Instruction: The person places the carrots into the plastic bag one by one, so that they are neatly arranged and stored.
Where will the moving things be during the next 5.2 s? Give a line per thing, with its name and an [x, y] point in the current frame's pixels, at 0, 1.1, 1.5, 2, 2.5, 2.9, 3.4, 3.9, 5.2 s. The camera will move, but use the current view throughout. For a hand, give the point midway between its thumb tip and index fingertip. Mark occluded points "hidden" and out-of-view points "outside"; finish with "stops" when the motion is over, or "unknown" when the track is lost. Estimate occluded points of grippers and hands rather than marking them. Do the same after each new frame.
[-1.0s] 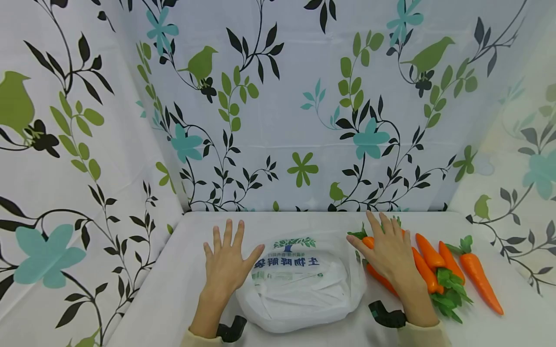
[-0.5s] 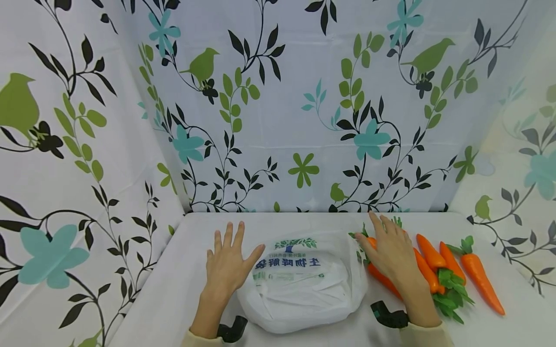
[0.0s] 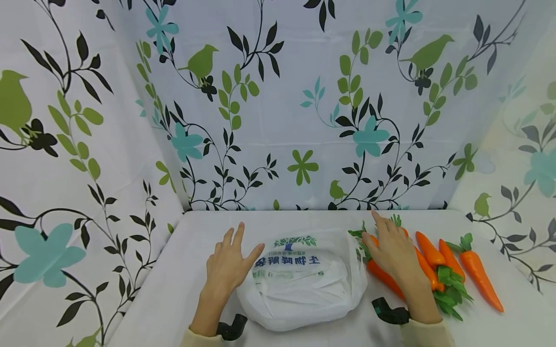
orange carrot with spiky green top: [382, 276] [382, 276] [382, 276] [382, 276] [382, 276] [382, 276] hidden hidden [383, 258]
left hand: [248, 234] [247, 247] [246, 249] [243, 252] [241, 253] [241, 253] [242, 254] [242, 250] [240, 244]
right hand: [364, 222] [365, 238] [367, 246] [371, 254] [371, 261] [372, 262] unknown

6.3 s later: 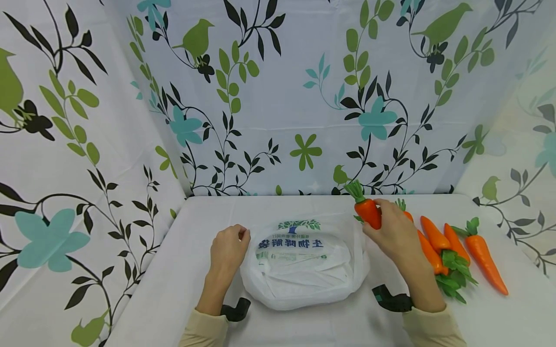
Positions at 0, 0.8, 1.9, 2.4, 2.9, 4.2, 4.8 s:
orange carrot with spiky green top: [376, 224] [357, 222] [318, 231] [313, 235] [309, 240] [314, 244] [308, 245]
right hand: [366, 212] [345, 213] [307, 229] [297, 235] [293, 241] [298, 244] [293, 241]

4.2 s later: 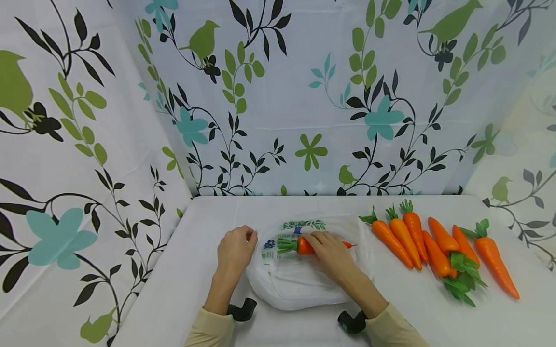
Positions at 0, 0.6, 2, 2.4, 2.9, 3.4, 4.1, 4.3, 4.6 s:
orange carrot with spiky green top: [319, 245] [314, 246] [312, 242] [311, 241] [310, 238] stops
right hand: [303, 245] [298, 242] [304, 243] [303, 248] [302, 251] [303, 248] [306, 241] [308, 238] [311, 233]

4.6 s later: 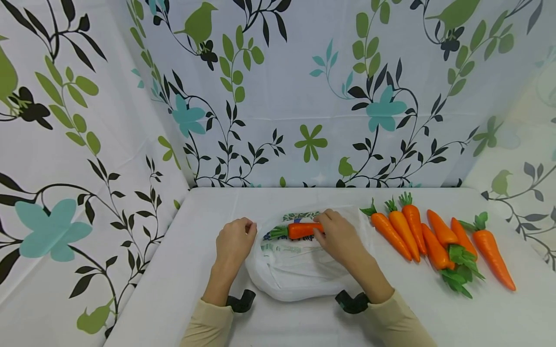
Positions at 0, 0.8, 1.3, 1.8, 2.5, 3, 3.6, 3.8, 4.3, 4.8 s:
right hand: [311, 226] [326, 211] [342, 204] [353, 200] [363, 202] [366, 205] [371, 209] [372, 209] [374, 210] [372, 215]

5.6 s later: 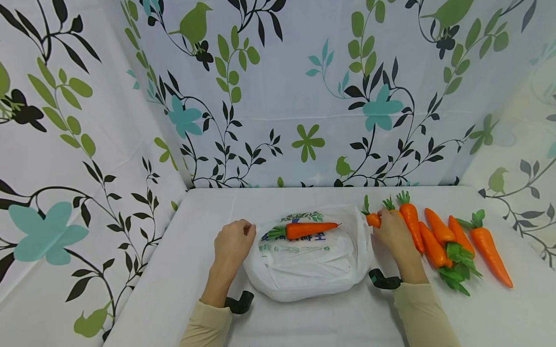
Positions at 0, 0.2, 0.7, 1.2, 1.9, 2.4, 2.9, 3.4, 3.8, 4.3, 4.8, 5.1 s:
orange carrot with broad green leaves: [387, 232] [386, 232] [386, 230] [387, 227] [388, 220] [388, 217] [388, 213] [385, 210] [384, 208] [377, 206] [367, 205] [360, 206]
right hand: [372, 223] [372, 223] [373, 222] [375, 216] [377, 211] [378, 207] [378, 204] [376, 201] [374, 199] [368, 197] [356, 198] [348, 199]

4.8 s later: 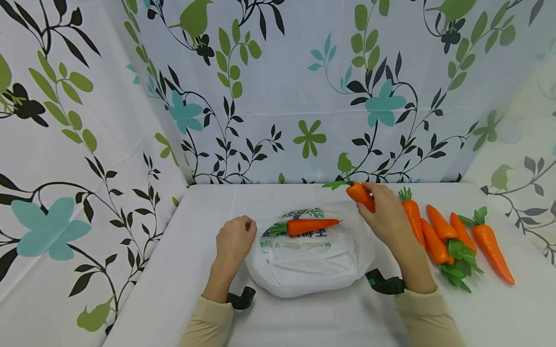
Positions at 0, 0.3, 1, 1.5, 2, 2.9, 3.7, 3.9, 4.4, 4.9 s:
orange carrot with broad green leaves: [369, 202] [361, 203] [340, 209] [320, 220] [310, 231] [310, 242] stops
right hand: [358, 195] [350, 196] [328, 204] [309, 217] [298, 229] [292, 240] [295, 238] stops

